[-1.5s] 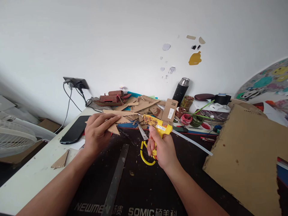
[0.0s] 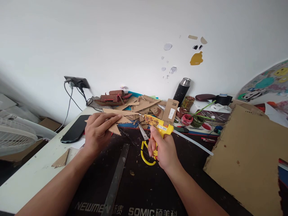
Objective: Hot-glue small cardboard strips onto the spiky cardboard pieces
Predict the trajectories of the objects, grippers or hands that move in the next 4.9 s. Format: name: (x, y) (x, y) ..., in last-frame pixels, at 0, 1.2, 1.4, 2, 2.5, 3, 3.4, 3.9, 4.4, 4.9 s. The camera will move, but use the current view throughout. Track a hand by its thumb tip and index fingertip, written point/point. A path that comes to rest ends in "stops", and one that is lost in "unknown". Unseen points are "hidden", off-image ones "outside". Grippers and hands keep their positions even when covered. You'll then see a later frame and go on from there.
yellow hot glue gun: (161, 127) (161, 127) (162, 127) (161, 127) (161, 127) (151, 130) (133, 144) (118, 156) stops
spiky cardboard piece: (112, 118) (113, 118) (113, 118) (112, 118) (112, 118) (109, 115) (109, 115) (111, 117) (119, 120) (121, 120)
left hand: (114, 122)/(122, 117) (114, 122)/(122, 116) (113, 121)/(122, 117) (114, 121)/(122, 116) (114, 121)/(121, 116) (107, 119)/(115, 111) (107, 119)/(116, 112) (110, 122)/(122, 116) (119, 128)/(129, 122) (121, 130)/(132, 126)
right hand: (151, 124)/(152, 143) (151, 124)/(153, 145) (151, 124)/(152, 143) (151, 125)/(152, 143) (151, 125)/(151, 141) (142, 130)/(142, 139) (131, 148)/(134, 146) (125, 152)/(127, 150) (150, 122)/(141, 136) (148, 124)/(146, 135)

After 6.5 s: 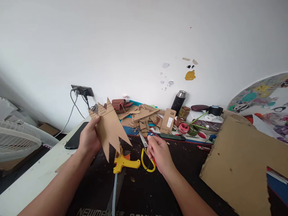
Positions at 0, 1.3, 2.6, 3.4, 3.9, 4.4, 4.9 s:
spiky cardboard piece: (109, 128) (129, 139) (154, 130) stops
left hand: (100, 117)/(102, 114) (122, 139)/(116, 142) (130, 132)/(132, 142) (135, 141)/(132, 153) stops
right hand: (147, 134)/(151, 149) (142, 143)/(140, 137) (158, 127)/(157, 138) (159, 126)/(157, 133) (159, 126)/(157, 134) (158, 126)/(158, 136) (157, 127)/(158, 139)

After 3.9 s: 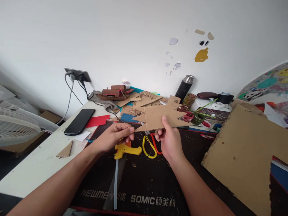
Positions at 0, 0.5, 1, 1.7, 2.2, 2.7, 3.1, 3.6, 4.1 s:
spiky cardboard piece: (159, 117) (159, 117) (159, 117) (159, 117) (159, 117) (159, 117) (160, 117) (149, 123) (118, 114)
left hand: (135, 129)/(132, 140) (135, 129)/(132, 140) (137, 129)/(132, 141) (136, 128)/(133, 139) (136, 128)/(132, 139) (136, 127)/(131, 139) (134, 125)/(126, 137) (131, 123)/(132, 109) (116, 118)/(118, 115)
right hand: (163, 113)/(160, 122) (162, 114)/(161, 124) (160, 114)/(160, 127) (161, 114)/(162, 127) (161, 113)/(163, 130) (161, 113)/(162, 129) (161, 114)/(163, 130) (155, 118)/(154, 128) (153, 120)/(147, 131)

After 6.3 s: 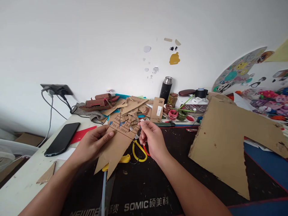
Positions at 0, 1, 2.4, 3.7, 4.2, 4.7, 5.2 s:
spiky cardboard piece: (117, 141) (99, 142) (99, 126) (109, 128) (107, 126) (96, 126) (101, 124)
left hand: (117, 133)/(117, 134) (103, 122)/(102, 133) (99, 130)/(102, 125) (107, 135)/(118, 133) (105, 131)/(111, 128) (103, 126)/(107, 123) (101, 124)/(104, 121)
right hand: (140, 120)/(140, 126) (140, 121)/(143, 134) (130, 128)/(129, 134) (140, 120)/(139, 131) (138, 122)/(137, 132) (120, 144)/(130, 154) (114, 168)/(114, 155)

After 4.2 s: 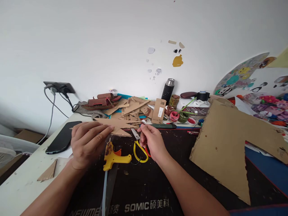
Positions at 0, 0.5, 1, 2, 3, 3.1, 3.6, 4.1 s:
yellow hot glue gun: (112, 159) (112, 159) (113, 159) (143, 127) (147, 126) stops
spiky cardboard piece: (110, 126) (99, 125) (104, 123) (96, 118) stops
left hand: (107, 131)/(114, 127) (106, 126)/(110, 122) (103, 124)/(107, 121) (93, 119)/(97, 118) (97, 123)/(102, 120) stops
right hand: (140, 122)/(139, 132) (123, 144)/(132, 155) (115, 168)/(115, 155) (140, 124)/(136, 132) (137, 126)/(136, 138) (137, 127)/(136, 140) (136, 128)/(137, 142) (136, 127)/(138, 143)

